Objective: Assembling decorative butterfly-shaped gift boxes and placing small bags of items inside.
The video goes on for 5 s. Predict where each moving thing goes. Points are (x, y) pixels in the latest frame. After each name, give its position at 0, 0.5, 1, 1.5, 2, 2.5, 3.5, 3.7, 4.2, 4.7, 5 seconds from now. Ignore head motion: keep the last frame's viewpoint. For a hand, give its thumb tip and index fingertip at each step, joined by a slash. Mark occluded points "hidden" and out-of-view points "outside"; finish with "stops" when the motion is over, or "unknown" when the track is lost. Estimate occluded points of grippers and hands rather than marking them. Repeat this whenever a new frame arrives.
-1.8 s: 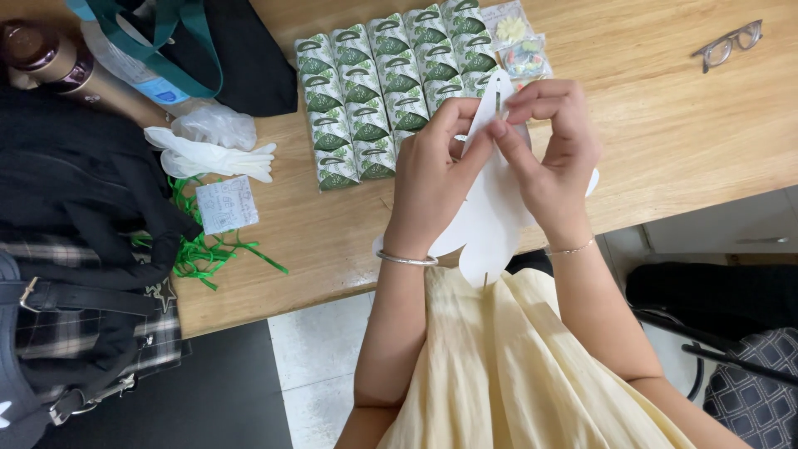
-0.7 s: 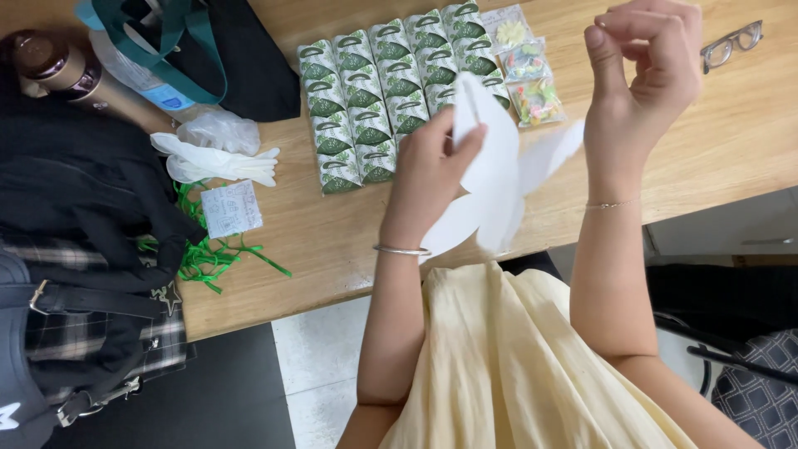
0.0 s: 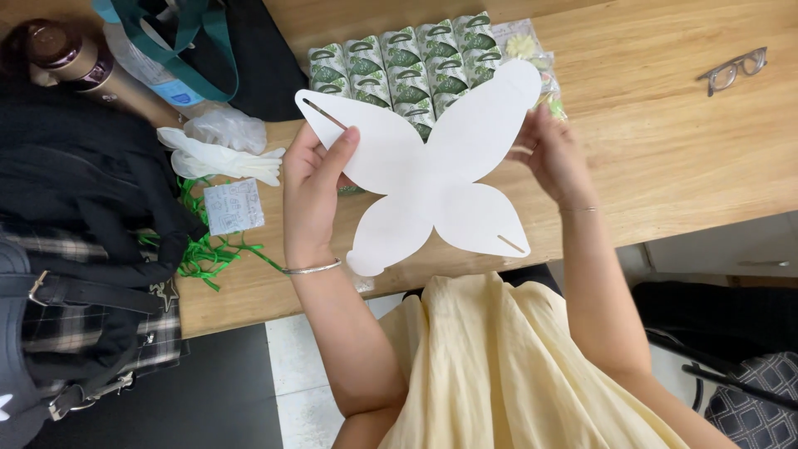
white and green butterfly-shaped box template: (428, 178) (443, 150) (451, 201) (448, 204) (419, 128) (404, 101) (396, 197) (387, 200) (390, 199) (395, 206) (458, 156)
left hand: (351, 131)/(357, 119) (476, 147)/(416, 83) (485, 160)/(463, 157) (457, 131)/(443, 127) (305, 108)/(299, 101) (285, 118)/(262, 112) (471, 152)/(456, 148) (471, 144)/(458, 141) (463, 142)/(454, 143) (465, 139)/(455, 144) (436, 108)/(424, 110)
right hand: (537, 117)/(510, 124) (519, 118)/(511, 121) (484, 150)/(486, 160) (502, 118)/(504, 116) (491, 177)/(498, 174) (537, 96)/(530, 104) (477, 138)/(480, 143) (479, 132)/(484, 119) (479, 132)/(497, 110) (479, 128)/(508, 110) (518, 117)/(528, 110)

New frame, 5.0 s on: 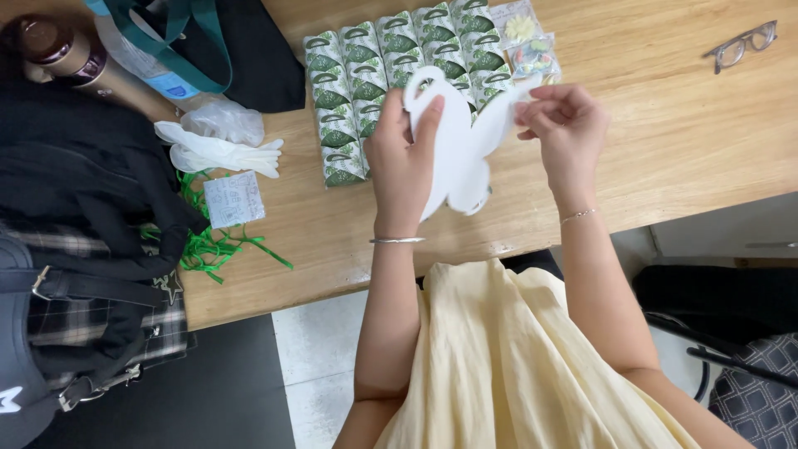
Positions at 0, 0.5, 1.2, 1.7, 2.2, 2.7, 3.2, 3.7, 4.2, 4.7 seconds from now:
white and green butterfly-shaped box template: (459, 150) (421, 106) (479, 103) (485, 116) (473, 164) (470, 117) (492, 116) (497, 116) (419, 198) (391, 208)
colorful square floral hair clip: (547, 93) (547, 93) (547, 93) (547, 93) (547, 93) (547, 93) (547, 93) (547, 93) (547, 93) (530, 77)
clear plastic packet with printed card: (547, 93) (547, 93) (547, 93) (547, 93) (547, 93) (547, 93) (547, 93) (547, 93) (547, 93) (530, 77)
left hand: (435, 101)/(423, 103) (317, 107)/(308, 95) (468, 116)/(446, 56) (487, 126)/(441, 66) (393, 144)/(425, 86) (427, 114)/(398, 60) (498, 134)/(436, 64) (470, 134)/(440, 72) (407, 214)/(401, 196) (377, 223)/(373, 209)
right hand: (520, 108)/(531, 100) (494, 165)/(477, 132) (494, 125)/(520, 68) (506, 112)/(529, 49) (512, 145)/(504, 125) (559, 151)/(525, 70) (505, 131)/(525, 70) (548, 103)/(544, 72) (577, 103)/(580, 96) (522, 98)/(563, 82)

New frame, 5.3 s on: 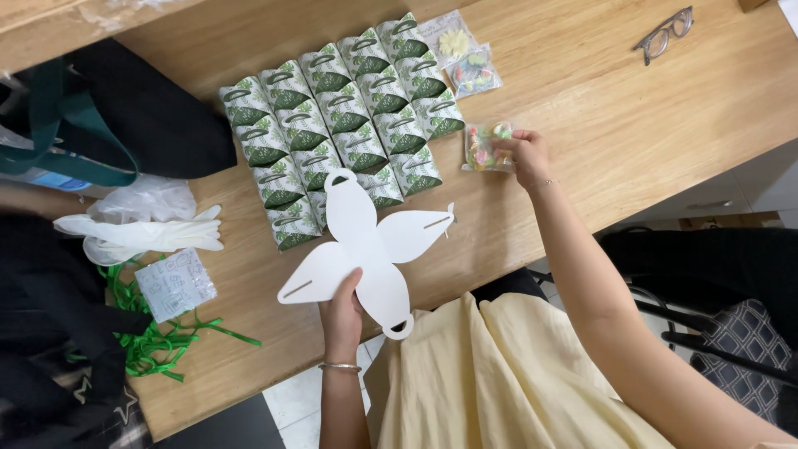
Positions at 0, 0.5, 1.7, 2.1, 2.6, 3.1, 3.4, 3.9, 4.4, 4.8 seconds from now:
white and green butterfly-shaped box template: (365, 256) (393, 224) (421, 243) (420, 243) (452, 269) (437, 285) (436, 289) (457, 268) (459, 263) (451, 284)
colorful square floral hair clip: (489, 147) (571, 258) (442, 344) (445, 360) (477, 390) (461, 370) (461, 379) (487, 417) outside outside
clear plastic packet with printed card: (489, 147) (571, 258) (442, 344) (445, 360) (477, 390) (461, 370) (461, 379) (487, 417) outside outside
left hand: (355, 272)/(346, 256) (376, 249)/(372, 226) (423, 266)/(390, 233) (421, 270)/(393, 237) (440, 285)/(423, 249) (425, 267)/(411, 240) (422, 267)/(406, 236) (433, 269)/(424, 231) (478, 318)/(435, 240) (501, 311)/(412, 229)
right hand: (498, 143)/(504, 134) (547, 175)/(546, 145) (517, 224)/(515, 162) (520, 211)/(531, 159) (474, 213)/(460, 186) (459, 307)/(431, 259) (474, 393)/(443, 283) (461, 325)/(465, 255) (481, 251)/(481, 232) (472, 273)/(470, 251)

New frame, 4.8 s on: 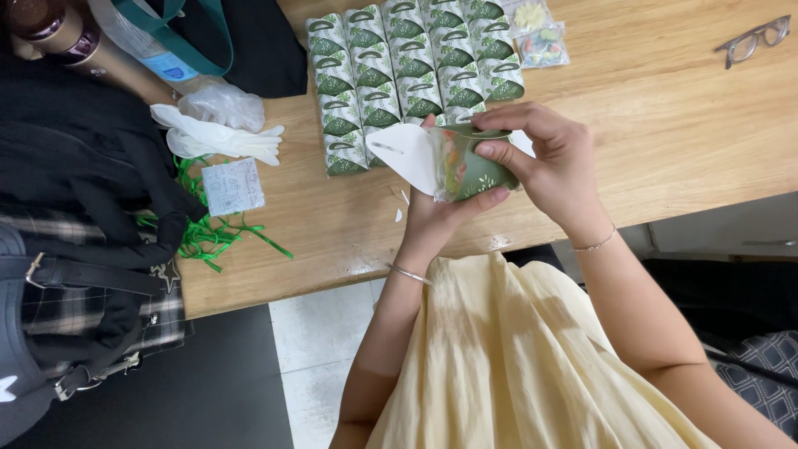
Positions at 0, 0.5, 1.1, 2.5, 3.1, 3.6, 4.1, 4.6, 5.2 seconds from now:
white and green butterfly-shaped box template: (461, 162) (465, 166) (480, 180) (462, 174) (441, 184) (438, 207) (444, 205) stops
colorful square floral hair clip: (451, 163) (453, 164) (475, 181) (471, 177) (475, 189) (506, 165) (465, 178) (455, 176) (472, 187)
clear plastic packet with printed card: (449, 163) (451, 164) (476, 182) (471, 177) (475, 189) (507, 163) (466, 176) (459, 175) (478, 188)
left hand: (500, 192)/(437, 117) (503, 192)/(474, 142) (535, 205)/(451, 139) (378, 171)/(432, 126) (411, 166)/(426, 156) (426, 194)/(379, 175) (467, 188)/(460, 168) (456, 180)/(437, 158) (441, 169)/(444, 159)
right hand: (482, 150)/(484, 127) (485, 152)/(490, 135) (524, 156)/(530, 134) (508, 238)/(525, 84) (469, 216)/(500, 169) (498, 187)/(507, 152) (501, 195)/(498, 155) (526, 171)/(513, 177) (497, 188)/(487, 174)

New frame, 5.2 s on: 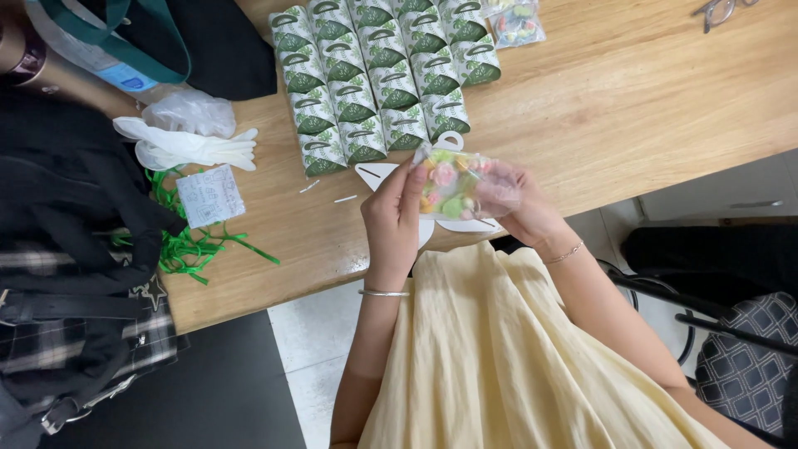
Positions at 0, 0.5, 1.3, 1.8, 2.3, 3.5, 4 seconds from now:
colorful square floral hair clip: (451, 185) (512, 151) (558, 94) (555, 82) stops
clear plastic packet with printed card: (459, 185) (384, 171) (328, 215) (455, 209) (465, 221) (214, 188) (225, 195)
small bag with blue ring-shaped clip: (516, 24) (516, 24) (516, 24) (516, 24) (516, 24) (516, 24) outside
left hand: (418, 169)/(422, 157) (345, 171)/(353, 170) (316, 234)/(285, 220) (430, 202)/(406, 154) (432, 210)/(425, 213) (219, 199)/(174, 188) (312, 227)/(278, 220)
right hand: (480, 181)/(470, 167) (534, 150)/(524, 146) (575, 99)/(571, 107) (478, 162)/(470, 122) (460, 183)/(465, 182) (554, 43)/(570, 36) (521, 34)/(551, 30)

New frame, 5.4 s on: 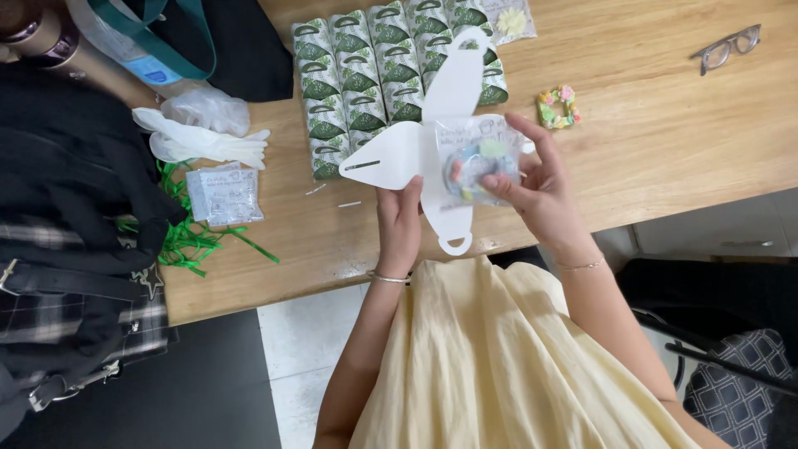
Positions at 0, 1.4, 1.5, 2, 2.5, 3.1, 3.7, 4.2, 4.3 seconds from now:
white and green butterfly-shaped box template: (443, 156) (443, 188) (444, 188) (448, 195) (446, 185) (448, 190) (421, 174) (433, 183) (433, 183)
small bag with blue ring-shaped clip: (480, 161) (467, 189) (471, 191) (470, 198) (477, 183) (451, 185) (419, 177) (435, 175) (435, 176)
left hand: (415, 183)/(410, 167) (457, 199)/(444, 182) (456, 200)/(445, 184) (462, 206)/(451, 186) (436, 188)/(435, 178) (449, 194)/(448, 176) (417, 179)/(404, 160) (429, 194)/(440, 187) (428, 195)/(441, 188)
right hand: (486, 187)/(511, 118) (470, 195)/(485, 160) (468, 196)/(486, 167) (467, 204)/(456, 169) (475, 174)/(480, 165) (451, 182)/(479, 153) (485, 222)/(478, 174) (459, 189)/(469, 174) (458, 184)/(468, 171)

